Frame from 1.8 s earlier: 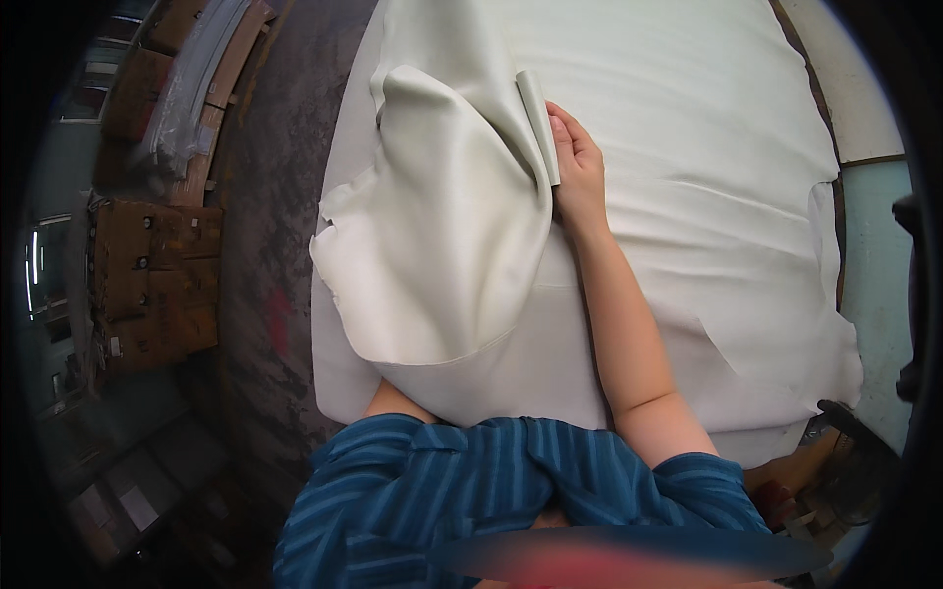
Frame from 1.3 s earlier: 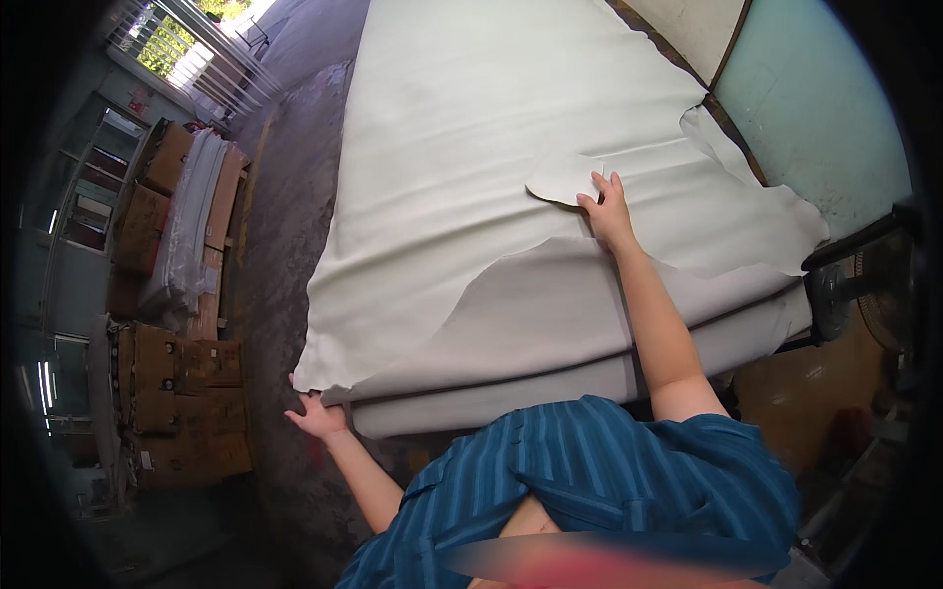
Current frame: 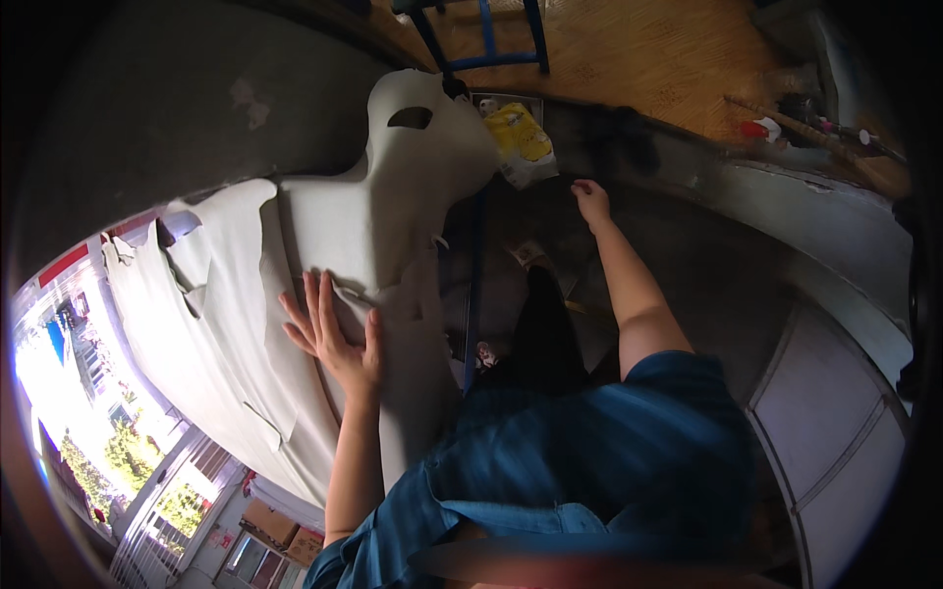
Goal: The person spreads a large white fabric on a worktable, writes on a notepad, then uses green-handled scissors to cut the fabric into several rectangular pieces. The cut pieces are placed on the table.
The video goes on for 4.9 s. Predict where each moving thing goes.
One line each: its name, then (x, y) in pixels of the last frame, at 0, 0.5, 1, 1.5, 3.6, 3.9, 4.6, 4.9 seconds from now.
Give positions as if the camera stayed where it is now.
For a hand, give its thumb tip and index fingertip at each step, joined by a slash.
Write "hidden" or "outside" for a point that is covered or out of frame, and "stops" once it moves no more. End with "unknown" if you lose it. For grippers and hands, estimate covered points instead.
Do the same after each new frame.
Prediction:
green-handled scissors: hidden (534, 150) (534, 150) (532, 141) (396, 568) (401, 570) (415, 581) (398, 570)
yellow plastic bag: (519, 140) (496, 120) (469, 121) (461, 119) hidden hidden hidden hidden
left hand: (379, 305)/(324, 273) (371, 327)/(309, 294) (368, 340)/(305, 305) (375, 350)/(313, 307) unknown
right hand: (570, 186)/(573, 179) (469, 150)/(474, 144) (468, 129)/(477, 112) (530, 150)/(538, 148) (410, 558)/(402, 552) (412, 563)/(407, 557) (421, 575)/(418, 571) (404, 565)/(403, 562)

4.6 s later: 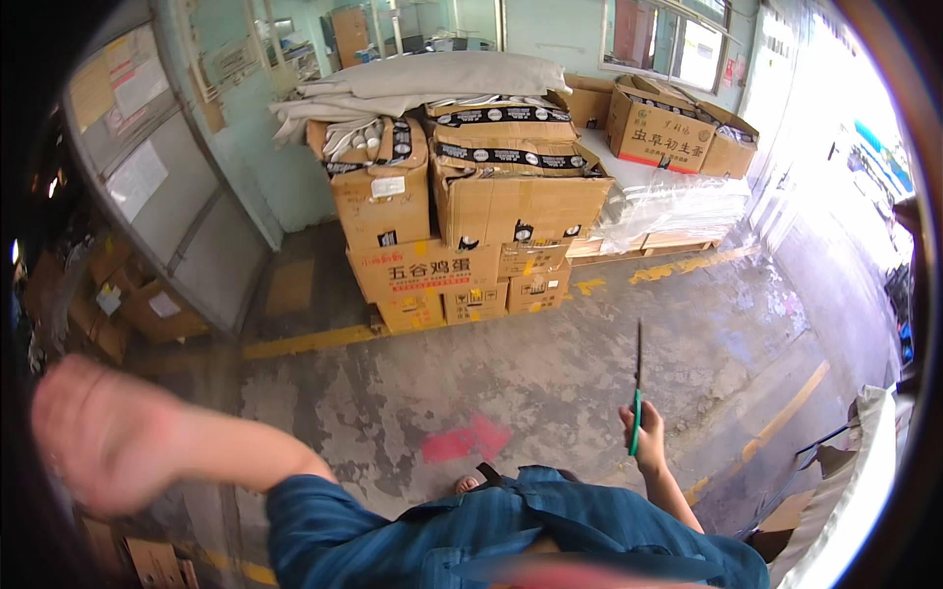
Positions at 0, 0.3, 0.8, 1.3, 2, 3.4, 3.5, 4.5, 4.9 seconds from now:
green-handled scissors: (638, 390) (651, 328) (648, 193) (667, 190) (635, 135) (568, 83) (568, 83) (554, 83) (547, 79)
light grey leather hide: (435, 75) (435, 75) (435, 75) (454, 88) (438, 89) (463, 103) (462, 104) (470, 102) (469, 99)
right hand: (620, 410)/(629, 419) (635, 350)/(640, 360) (642, 214)/(643, 221) (663, 207)/(663, 214) (636, 146)/(635, 154) (568, 80)/(572, 97) (568, 80)/(572, 97) (554, 81)/(561, 97) (546, 77)/(553, 93)

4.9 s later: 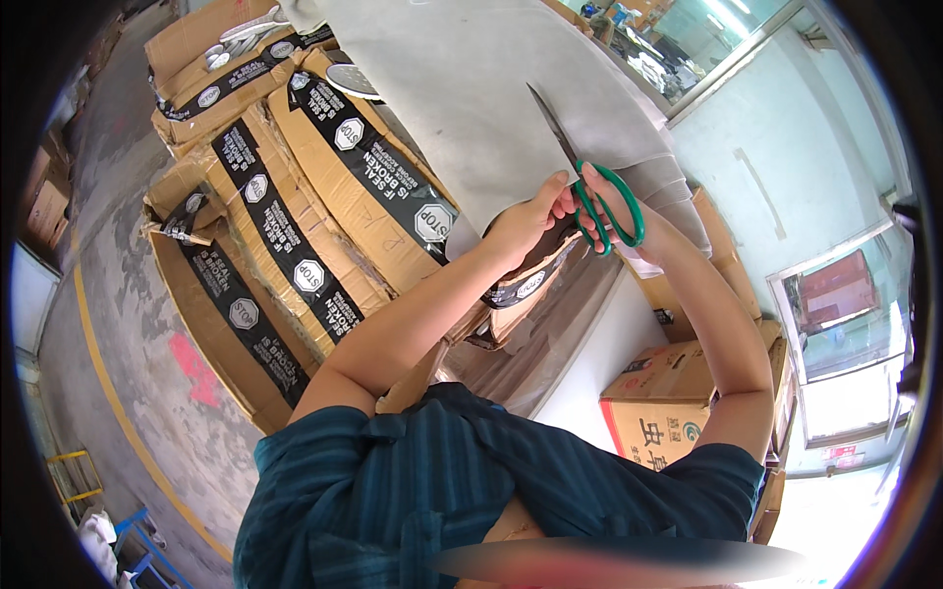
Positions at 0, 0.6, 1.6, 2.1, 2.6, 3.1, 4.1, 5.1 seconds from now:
green-handled scissors: (579, 166) (575, 161) (615, 117) (615, 100) (588, 92) (563, 90) (564, 90) (546, 104)
light grey leather hide: (479, 81) (480, 75) (464, 63) (473, 62) (463, 55) (464, 54) (465, 50) (465, 59)
irregular white leather piece: hidden hidden hidden hidden hidden (497, 164) (512, 169) (527, 180)
left hand: (563, 175)/(569, 207) (563, 174)/(570, 210) (529, 174)/(541, 182) (549, 140)/(558, 160) (542, 152)/(556, 178) (555, 153)/(572, 180) (584, 161)/(599, 202) (620, 186)/(617, 220)
right hand: (586, 161)/(574, 212) (582, 156)/(571, 210) (629, 95)/(642, 152) (651, 80)/(636, 133) (609, 72)/(622, 118) (593, 77)/(596, 108) (583, 97)/(600, 110) (554, 114)/(605, 110)

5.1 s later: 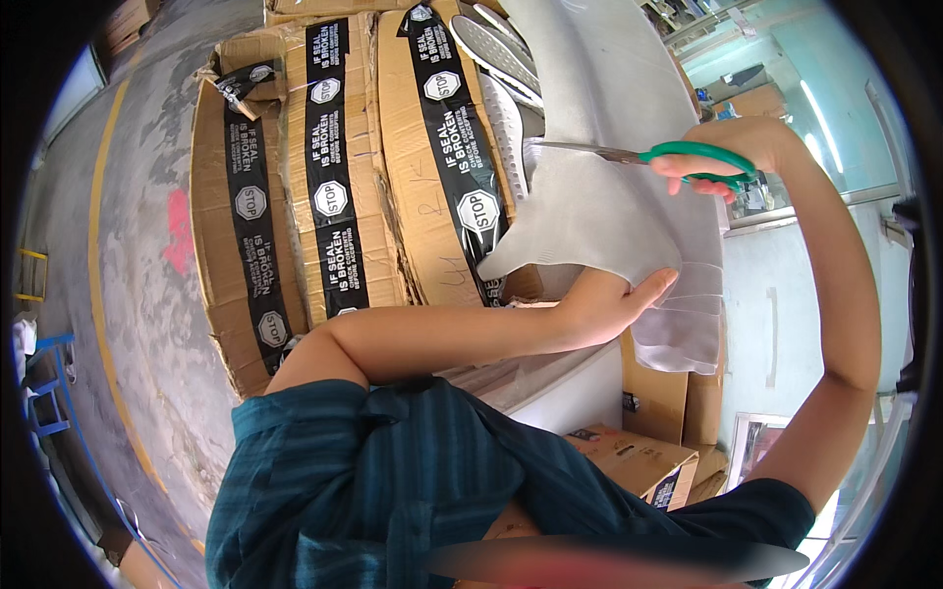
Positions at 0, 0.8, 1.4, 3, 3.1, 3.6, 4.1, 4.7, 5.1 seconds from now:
green-handled scissors: (642, 158) (593, 170) (515, 154) hidden hidden hidden hidden hidden hidden
irregular white leather piece: (586, 218) (550, 238) (491, 248) hidden hidden hidden hidden hidden hidden
left hand: (670, 270)/(648, 299) (653, 317)/(637, 325) (570, 352)/(558, 349) unknown
right hand: (649, 172)/(690, 193) (600, 184)/(615, 210) (530, 176)/(534, 200) unknown

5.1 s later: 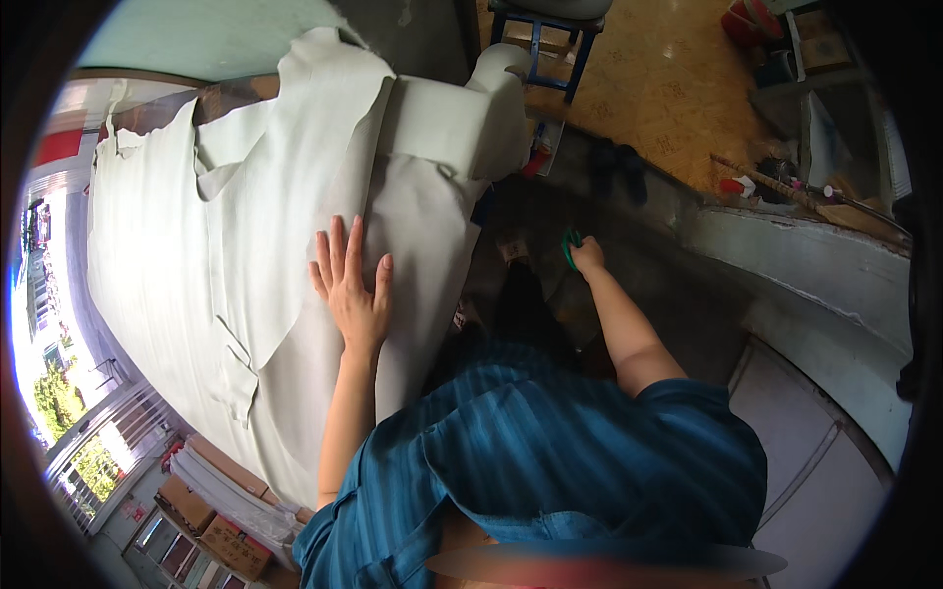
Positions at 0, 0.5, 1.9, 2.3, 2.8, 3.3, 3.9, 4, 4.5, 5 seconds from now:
small rectangular white leather swatch: (233, 346) (233, 346) (233, 346) (225, 360) (294, 441) (324, 408) (303, 392) stops
green-handled scissors: (570, 246) (591, 210) (320, 302) (320, 302) (320, 302) (320, 302) (320, 302) (325, 296) (334, 277) (345, 294)
irregular white leather piece: (234, 386) (234, 386) (234, 386) (284, 397) (325, 437) (333, 435) (291, 479) (277, 493) (303, 469) (279, 449)
left hand: (388, 258)/(360, 224) (380, 247)/(351, 217) (275, 441)/(275, 450) (288, 432)/(291, 445) (319, 464)/(316, 450) (339, 461)/(333, 447) (293, 495)/(286, 490) (288, 508)/(280, 504) (312, 476)/(312, 467) (278, 450)/(272, 450)
right hand: (567, 241)/(579, 244) (576, 204)/(578, 209) (247, 301)/(257, 286) (222, 334)/(225, 324) (292, 417)/(271, 378) (325, 377)/(309, 353) (350, 255)/(341, 229) (368, 253)/(356, 227) (381, 243)/(382, 215) (395, 268)/(407, 253)

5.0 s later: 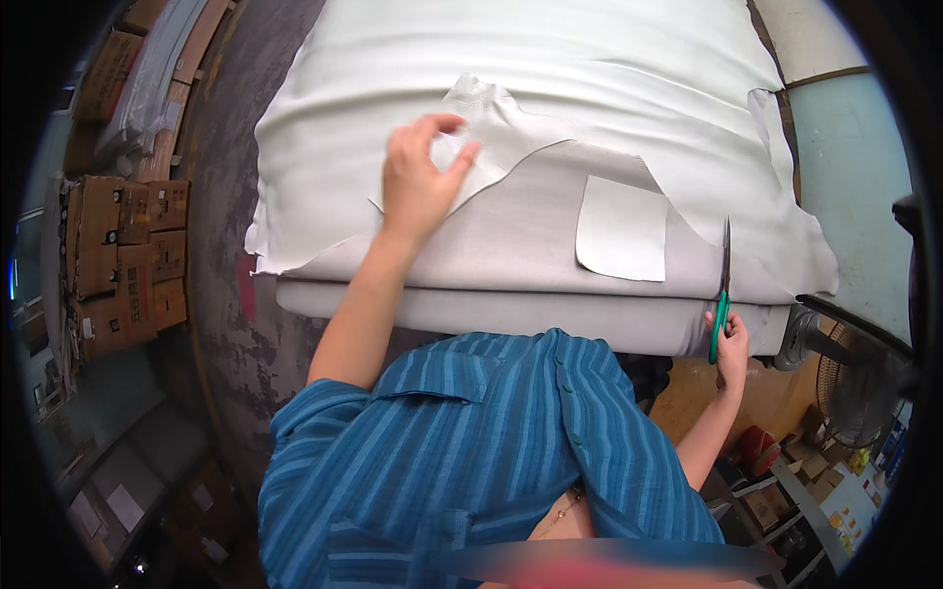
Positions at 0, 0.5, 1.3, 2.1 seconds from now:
green-handled scissors: (723, 294) (672, 336) (637, 397) (634, 407)
irregular white leather piece: (471, 147) (513, 107) (576, 265) (576, 275)
left hand: (473, 149)/(455, 128) (484, 95)/(493, 79) (611, 334)/(610, 345) (610, 350)/(608, 359)
right hand: (710, 312)/(715, 318) (673, 399)/(632, 320) (647, 436)/(625, 409) (623, 428)/(626, 432)

